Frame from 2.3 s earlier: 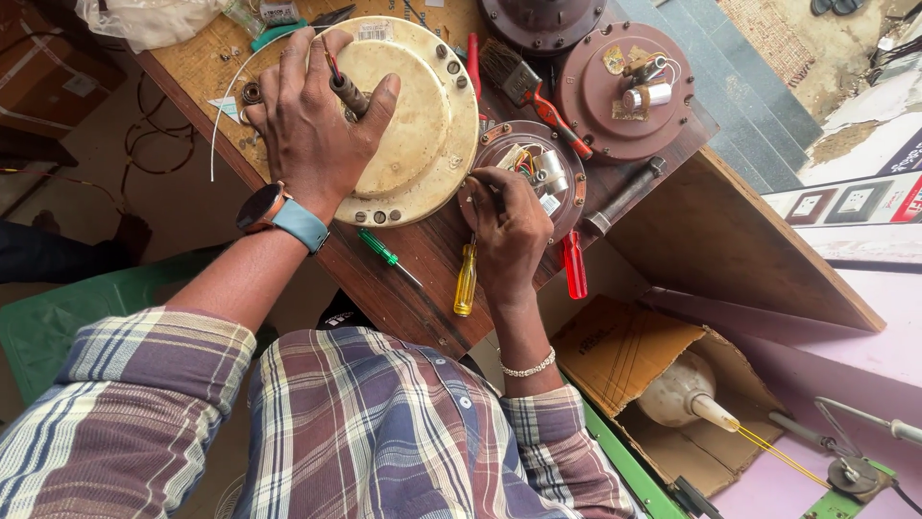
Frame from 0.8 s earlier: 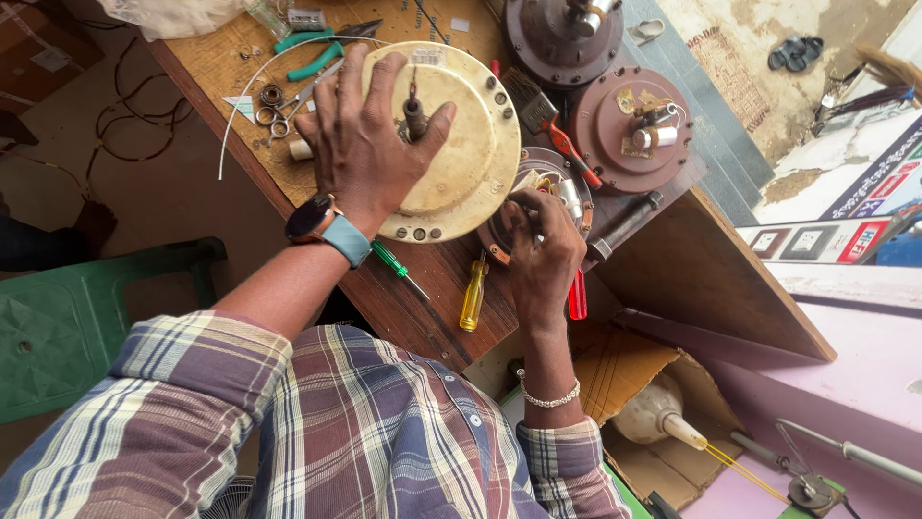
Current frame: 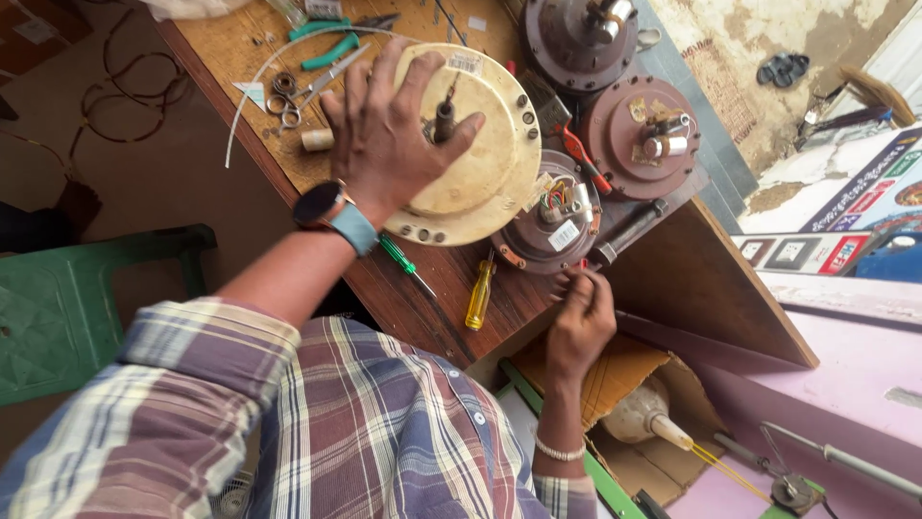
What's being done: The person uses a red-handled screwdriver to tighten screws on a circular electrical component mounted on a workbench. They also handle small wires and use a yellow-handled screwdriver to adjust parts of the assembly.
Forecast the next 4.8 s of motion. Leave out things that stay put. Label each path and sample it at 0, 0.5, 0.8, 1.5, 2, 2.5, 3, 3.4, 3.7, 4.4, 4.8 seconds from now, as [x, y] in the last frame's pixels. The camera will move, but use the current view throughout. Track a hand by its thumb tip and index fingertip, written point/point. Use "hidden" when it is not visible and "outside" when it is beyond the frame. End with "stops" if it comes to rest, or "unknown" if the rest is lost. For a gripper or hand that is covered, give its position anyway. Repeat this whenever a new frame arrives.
long red-handled screwdriver: [582, 267] [586, 287] [581, 409] [562, 363] [562, 357] [563, 349] [560, 348] [561, 352] [575, 360] [574, 356] [566, 345]
left hand: [476, 124]/[434, 60] [498, 126]/[460, 66] [505, 158]/[479, 82] [508, 219]/[535, 212] [519, 225]/[527, 215] [517, 223]/[530, 209] [520, 214]/[530, 206] [518, 216]/[528, 208] [516, 221]/[528, 204] [512, 219]/[522, 211] [516, 219]/[526, 214]
right hand: [568, 276]/[570, 268] [579, 312]/[597, 304] [585, 479]/[601, 465] [601, 473]/[622, 454] [590, 452]/[620, 438] [592, 430]/[611, 421] [589, 437]/[604, 423] [595, 440]/[608, 428] [615, 446]/[627, 437] [636, 450]/[639, 435] [642, 446]/[626, 442]

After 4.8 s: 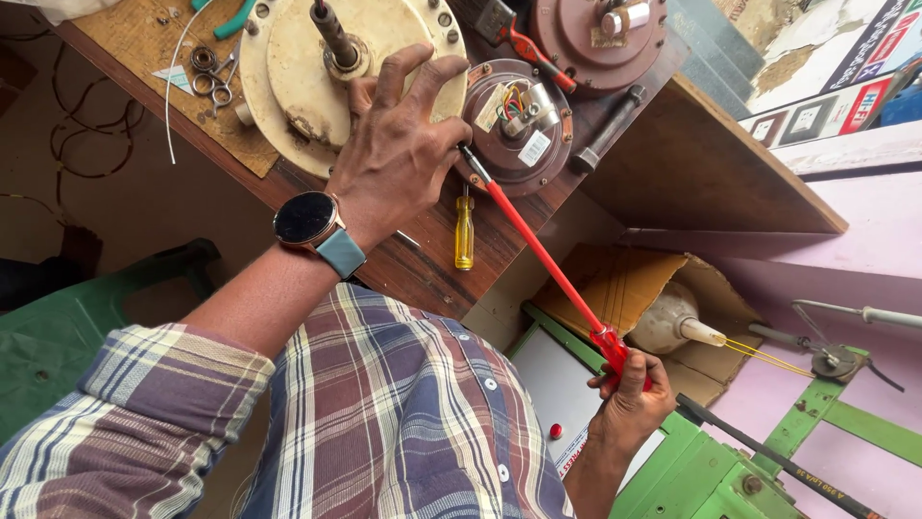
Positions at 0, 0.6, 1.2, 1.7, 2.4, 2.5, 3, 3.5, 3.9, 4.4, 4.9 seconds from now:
long red-handled screwdriver: [556, 274] [560, 272] [556, 277] [575, 282] [520, 266] [495, 270] [494, 276] [574, 291] [561, 219] [552, 196] [552, 196]
left hand: [449, 154]/[455, 145] [453, 149]/[454, 143] [444, 138]/[454, 134] [445, 141]/[453, 133] [442, 153]/[451, 139] [438, 154]/[447, 143] [425, 149]/[444, 126] [428, 179]/[447, 146] [411, 200]/[459, 138] [422, 164]/[436, 122] [389, 164]/[399, 52]
right hand: [640, 356]/[627, 356] [656, 352]/[632, 355] [644, 364]/[620, 367] [640, 389]/[672, 352] [587, 345]/[576, 327] [563, 331]/[557, 324] [526, 345]/[518, 323] [583, 356]/[593, 336] [554, 243]/[573, 205] [447, 182]/[427, 201] [428, 172]/[427, 177]

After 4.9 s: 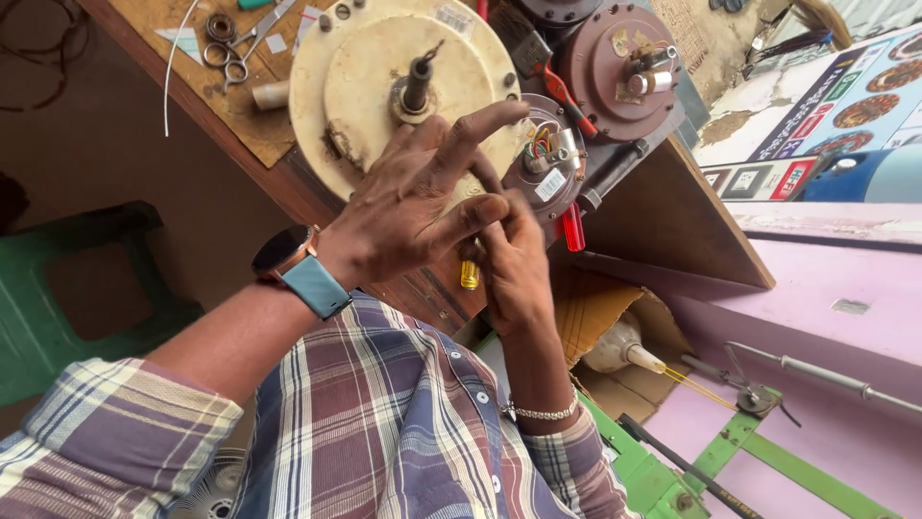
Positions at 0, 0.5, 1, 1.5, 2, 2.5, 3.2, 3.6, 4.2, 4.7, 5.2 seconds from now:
small metal screw: hidden hidden [470, 171] [507, 190] [577, 206] [574, 205] [560, 205] [531, 181] [542, 242] [548, 278] [569, 287]
left hand: [503, 217]/[519, 102] [486, 193]/[480, 76] [435, 148]/[453, 166] [472, 139]/[473, 128] [477, 134]/[480, 125] [483, 148]/[479, 151] [492, 167]/[487, 144] [530, 192]/[525, 178] [239, 249]/[245, 260] [449, 183]/[440, 159] [472, 189]/[460, 154]
right hand: [485, 205]/[482, 209] [500, 205]/[504, 191] [484, 189]/[496, 170] [511, 200]/[512, 187] [588, 219]/[579, 207] [585, 215]/[577, 204] [573, 214]/[564, 202] [563, 202]/[549, 191] [598, 270]/[588, 267] [556, 285]/[551, 282] [579, 299]/[575, 291]

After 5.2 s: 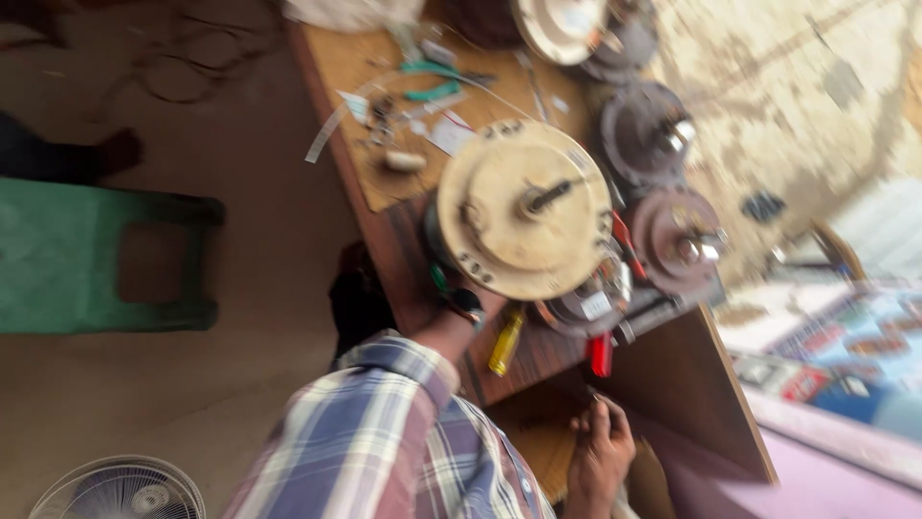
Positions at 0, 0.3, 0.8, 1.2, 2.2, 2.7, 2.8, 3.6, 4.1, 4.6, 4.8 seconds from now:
small metal screw: [592, 394] [591, 378] [588, 388] hidden hidden hidden hidden hidden hidden [603, 452] [574, 452]
left hand: [533, 279]/[532, 248] [559, 376]/[560, 356] [585, 398]/[584, 392] [623, 427]/[622, 422] [643, 435]/[638, 413] [645, 464]/[638, 438] [645, 470]/[639, 449] outside outside/[684, 518] [601, 464]/[607, 450] [562, 456]/[561, 443]
right hand: [600, 407]/[596, 399] [597, 382]/[595, 375] [595, 387]/[586, 378] [631, 408]/[610, 400] [647, 418]/[615, 379] [645, 443]/[617, 426] [640, 447]/[618, 430] [677, 510]/[648, 494] [665, 518]/[647, 505] [591, 460]/[609, 452] [570, 456]/[584, 448]

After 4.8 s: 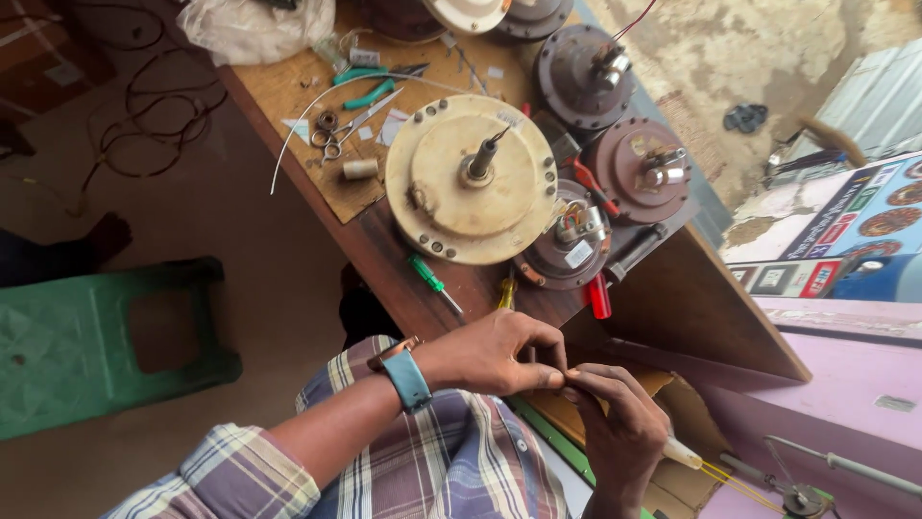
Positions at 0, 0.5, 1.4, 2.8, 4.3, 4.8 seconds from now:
small metal screw: [566, 376] [545, 331] [534, 249] [534, 244] [515, 255] [513, 251]
left hand: [552, 382]/[553, 372] [538, 328]/[528, 349] [506, 287]/[527, 339] [526, 379]/[504, 369] [506, 377]/[489, 370] [509, 380]/[488, 374]
right hand: [567, 382]/[576, 370] [551, 328]/[553, 322] [537, 250]/[540, 247] [538, 242]/[547, 241] [527, 246]/[532, 245] [522, 244]/[527, 243]

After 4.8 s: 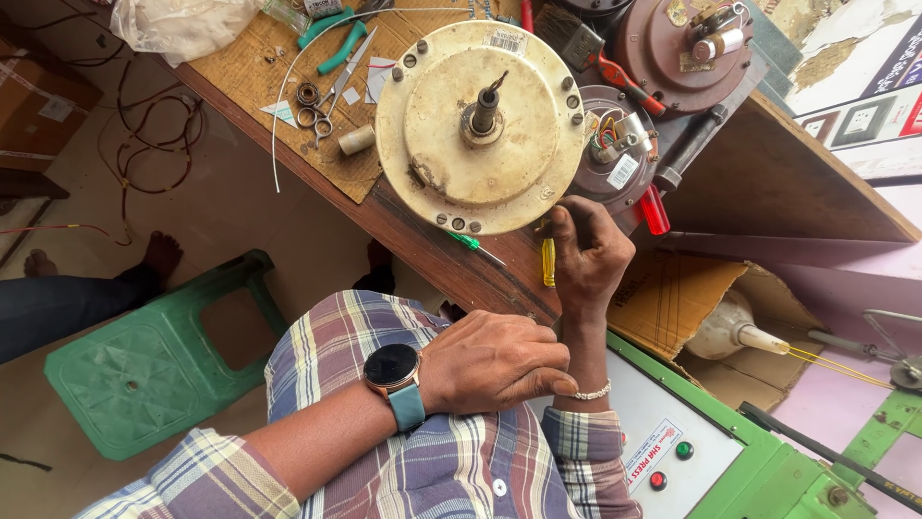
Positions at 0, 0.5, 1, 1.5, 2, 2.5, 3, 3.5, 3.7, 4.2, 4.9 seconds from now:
left hand: [570, 392]/[543, 377] [571, 395]/[546, 381] [559, 405]/[548, 399] [550, 411]/[544, 401] [543, 411]/[539, 399] [544, 407]/[541, 397] [545, 405]/[542, 396] [548, 405]/[538, 395] [547, 405]/[541, 398] [561, 404]/[545, 396] [584, 394]/[565, 382]
right hand: [554, 209]/[559, 204] [564, 205]/[553, 214] [552, 209]/[547, 212] [539, 218]/[548, 212] [536, 216]/[545, 216] [546, 218]/[544, 217] [549, 219]/[541, 216] [549, 219]/[537, 217] [542, 219]/[539, 213] [537, 216]/[544, 209] [575, 223]/[571, 214]

